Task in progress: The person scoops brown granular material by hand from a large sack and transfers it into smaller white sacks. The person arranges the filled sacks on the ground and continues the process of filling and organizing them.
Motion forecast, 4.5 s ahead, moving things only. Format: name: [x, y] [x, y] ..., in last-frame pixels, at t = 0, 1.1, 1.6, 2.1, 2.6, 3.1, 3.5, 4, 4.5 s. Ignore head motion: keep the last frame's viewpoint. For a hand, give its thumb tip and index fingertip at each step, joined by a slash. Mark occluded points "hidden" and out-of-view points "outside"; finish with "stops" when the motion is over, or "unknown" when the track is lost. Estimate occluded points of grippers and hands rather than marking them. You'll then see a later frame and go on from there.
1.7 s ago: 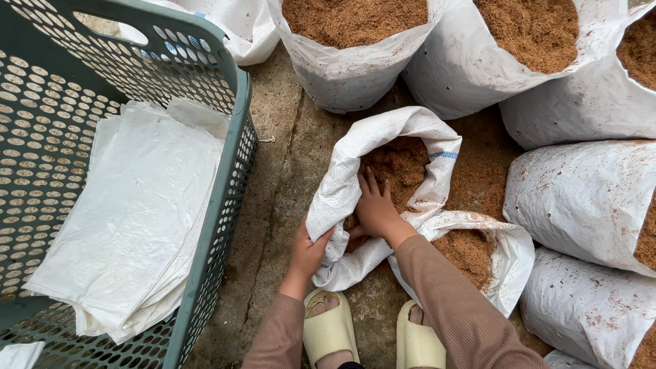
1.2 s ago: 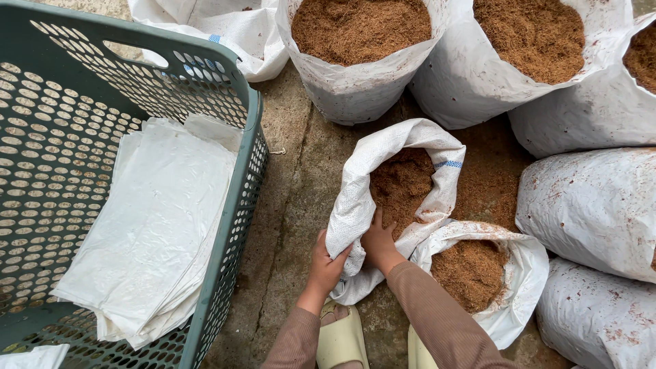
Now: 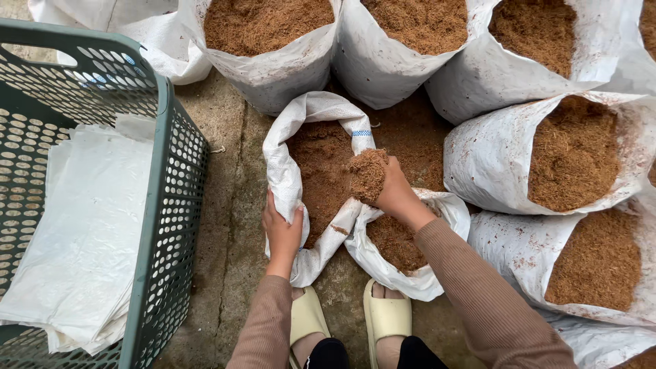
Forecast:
white woven sack with rolled rim and blue stripe: [318, 179] [313, 186] [327, 167] outside outside outside outside outside outside
left hand: [300, 206]/[269, 189] [274, 253]/[258, 245] [241, 214]/[224, 215] outside outside outside [643, 253]/[612, 220] outside outside
right hand: [356, 193]/[375, 155] [362, 162]/[377, 159] [433, 130]/[439, 134] outside outside outside outside outside [623, 343]/[641, 278]

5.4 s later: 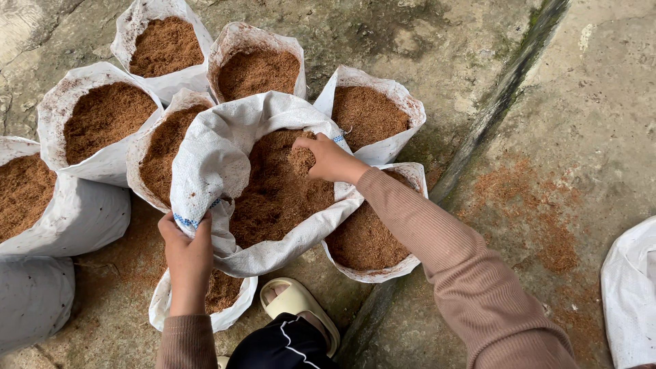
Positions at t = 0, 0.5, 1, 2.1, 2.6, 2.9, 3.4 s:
white woven sack with rolled rim and blue stripe: [266, 182] [264, 184] [256, 189] [239, 194] [245, 198] [243, 200] [285, 159]
left hand: [206, 216]/[179, 214] [189, 218]/[165, 216] [198, 221]/[172, 219] [188, 220]/[160, 213] [198, 222]/[163, 216] [192, 224]/[162, 214] [188, 218]/[161, 199]
right hand: [314, 173]/[294, 148] [384, 221]/[373, 196] [268, 223]/[271, 186] [311, 172]/[312, 146] [358, 236]/[367, 186] [340, 197]/[358, 168] [378, 105]/[379, 117]

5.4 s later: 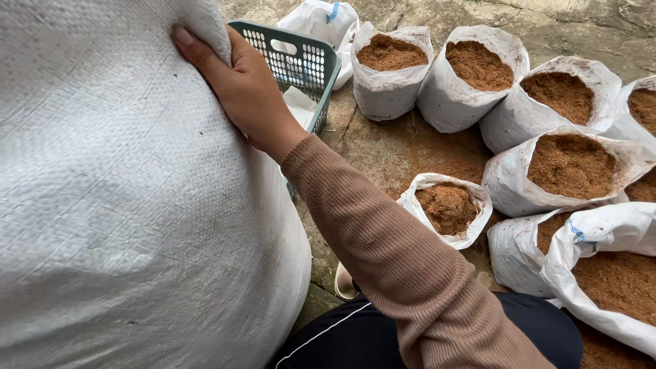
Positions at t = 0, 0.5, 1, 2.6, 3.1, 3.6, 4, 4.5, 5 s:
white woven sack with rolled rim and blue stripe: [610, 272] [610, 272] [610, 272] [610, 272] [610, 272] outside [652, 270] [633, 173] [538, 121]
large full white woven sack: [138, 190] [227, 88] outside hidden [386, 73] stops
right hand: [182, 38]/[182, 46] outside outside [599, 143]/[600, 142] outside outside outside [638, 343]/outside [625, 294]/[631, 289]

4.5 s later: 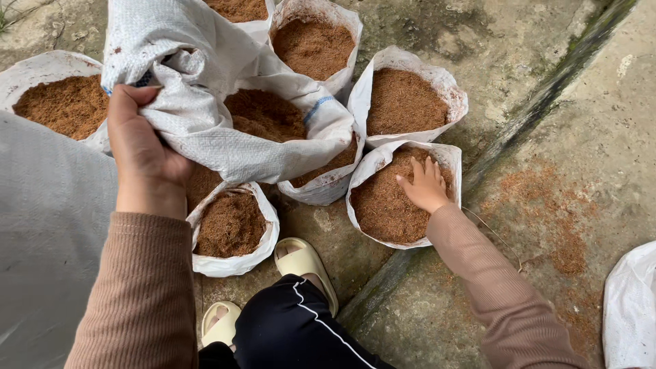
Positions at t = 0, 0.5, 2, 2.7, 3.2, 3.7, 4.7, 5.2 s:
white woven sack with rolled rim and blue stripe: [236, 103] [69, 191] [282, 94] stops
small white plastic grow bag, partly filled: [232, 229] [232, 229] [232, 229] [229, 229] [224, 235] [202, 226] [200, 220] [185, 240]
left hand: [153, 89]/[148, 83] outside [198, 224]/[216, 183] [176, 243]/[162, 249] [169, 256]/[172, 254] [117, 271]/[122, 266] [109, 255]/[107, 260] [87, 245]/[86, 245]
right hand: [398, 177]/[412, 159] [355, 169]/[354, 158] [338, 158]/[338, 148] [261, 208]/[279, 195] [258, 217]/[265, 210] [271, 174]/[272, 177] [271, 165]/[276, 166] [224, 156]/[226, 153]

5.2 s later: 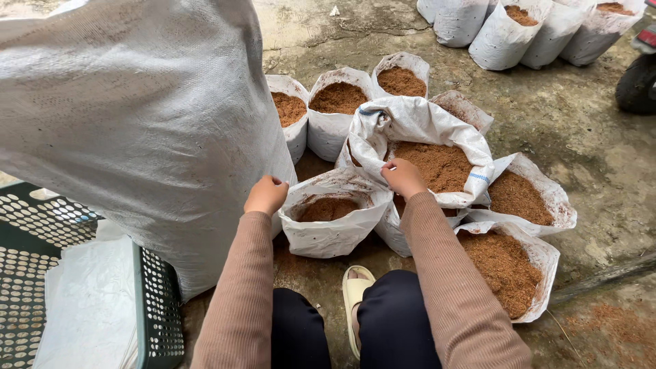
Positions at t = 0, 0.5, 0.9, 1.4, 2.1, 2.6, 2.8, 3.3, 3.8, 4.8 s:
white woven sack with rolled rim and blue stripe: [422, 152] [422, 152] [422, 152] [422, 152] [422, 152] [422, 152] [422, 152] [422, 152] [428, 152] [411, 125]
small white plastic grow bag, partly filled: [332, 213] [332, 209] [336, 213] [333, 216] [335, 212] [341, 223] [342, 223] [355, 217] [355, 223] [355, 223]
left hand: [289, 185]/[280, 187] [291, 202]/[282, 199] [295, 199]/[291, 198] [289, 204]/[285, 204] [305, 196]/[297, 185] [303, 185]/[304, 183] [303, 187]/[305, 186] [326, 180]/[318, 173] [383, 122]/[355, 123] [380, 82]/[362, 52]
right hand: [384, 171]/[383, 171] [341, 228]/[342, 215] [349, 229]/[351, 231] [360, 235]/[364, 243] [370, 197]/[375, 193] [395, 214]/[392, 208] [394, 220]/[392, 217] [398, 197]/[400, 202] [467, 179]/[497, 182] [470, 167]/[475, 165]

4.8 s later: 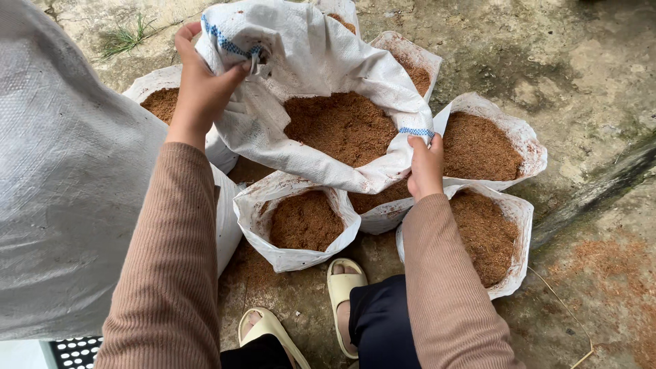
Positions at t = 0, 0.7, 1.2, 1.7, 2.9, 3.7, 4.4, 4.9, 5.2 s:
white woven sack with rolled rim and blue stripe: [323, 108] [331, 129] [326, 128] [325, 129] [324, 130] stops
left hand: [251, 66]/[205, 28] [288, 90]/[244, 62] [310, 171]/[272, 137] [300, 180]/[284, 149] [283, 174]/[284, 156] [282, 167]/[280, 160] [306, 188]/[285, 167] [305, 192]/[287, 168] [307, 193]/[289, 169]
right hand: [411, 140]/[418, 136] [381, 166]/[395, 179] [333, 180]/[319, 135] [335, 177]/[324, 145] [321, 162]/[315, 141] [283, 227]/[283, 224] [339, 177]/[346, 131] [357, 190]/[355, 146] [362, 184]/[364, 142]

